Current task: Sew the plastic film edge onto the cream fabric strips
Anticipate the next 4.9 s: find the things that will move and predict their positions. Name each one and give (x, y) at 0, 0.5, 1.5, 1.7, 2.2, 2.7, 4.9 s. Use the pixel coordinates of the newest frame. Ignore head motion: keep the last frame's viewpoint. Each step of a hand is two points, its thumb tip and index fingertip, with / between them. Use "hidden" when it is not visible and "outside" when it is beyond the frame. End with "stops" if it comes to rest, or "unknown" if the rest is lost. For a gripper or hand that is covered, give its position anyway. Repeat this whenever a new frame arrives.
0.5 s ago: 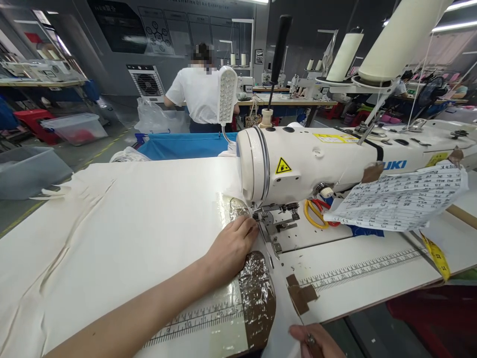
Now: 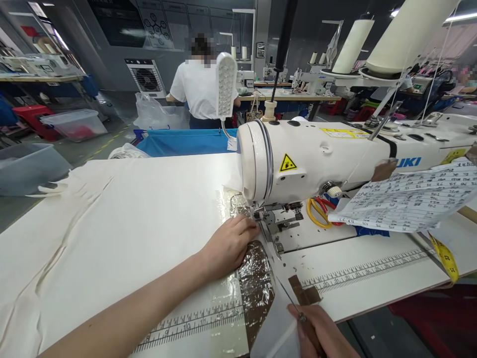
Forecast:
wooden-handled metal awl: hidden (288, 294) (254, 294) (233, 322) (273, 250) (272, 250) hidden
translucent white film piece: (277, 308) (270, 306) (248, 301) (239, 280) (252, 261) (252, 261) (263, 303)
left hand: (247, 236)/(262, 232) (250, 238)/(262, 234) (253, 238)/(258, 232) (251, 228)/(254, 231) (255, 220)/(254, 225) (256, 219)/(254, 225) (254, 247)/(265, 233)

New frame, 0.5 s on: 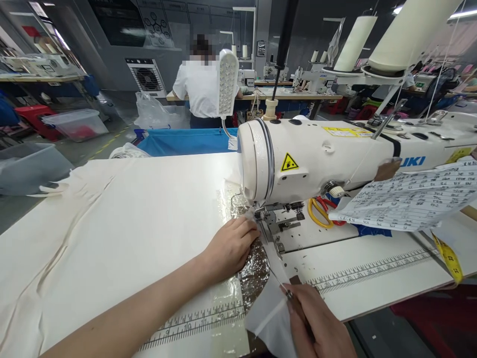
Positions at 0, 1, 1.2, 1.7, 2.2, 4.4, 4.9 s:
wooden-handled metal awl: (289, 294) (255, 294) (233, 323) (274, 250) (273, 250) hidden hidden
translucent white film piece: (271, 306) (249, 301) (240, 280) (253, 261) (253, 261) (264, 304) (267, 304)
left hand: (251, 238)/(263, 234) (254, 238)/(259, 232) (252, 228)/(255, 231) (256, 219)/(255, 225) (257, 218)/(255, 225) (255, 247)/(266, 233) (255, 250)/(263, 230)
right hand: (295, 305)/(282, 288) (262, 300)/(247, 277) (248, 330)/(227, 303) (281, 261)/(272, 248) (280, 259)/(271, 245) unknown

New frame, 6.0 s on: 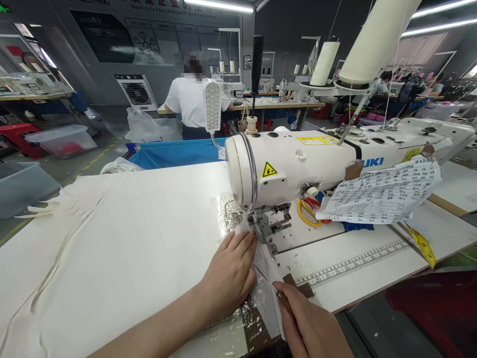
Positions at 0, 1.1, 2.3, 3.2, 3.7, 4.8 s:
wooden-handled metal awl: (279, 294) (279, 283) (302, 275) (268, 277) hidden hidden
translucent white film piece: (265, 278) (260, 271) (236, 226) (227, 215) (228, 214) (223, 203)
left hand: (255, 263)/(260, 239) (256, 259)/(260, 240) (259, 266)/(261, 241) (252, 252)/(254, 235) (249, 251)/(254, 236) (108, 306)/(127, 283)
right hand: (285, 306)/(270, 283) (281, 290)/(270, 276) (295, 277)/(288, 270) (263, 272)/(253, 262) (259, 268)/(251, 257) unknown

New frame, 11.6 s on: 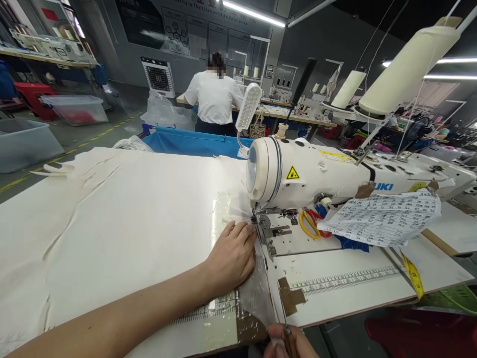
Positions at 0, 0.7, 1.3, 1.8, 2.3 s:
wooden-handled metal awl: hidden hidden hidden (279, 266) (264, 245)
translucent white film piece: (259, 290) (268, 283) (255, 279) (262, 263) (256, 260)
left hand: (253, 252)/(258, 234) (253, 253)/(258, 235) (249, 228)/(251, 235) (252, 226)/(252, 230) (252, 225)/(253, 227)

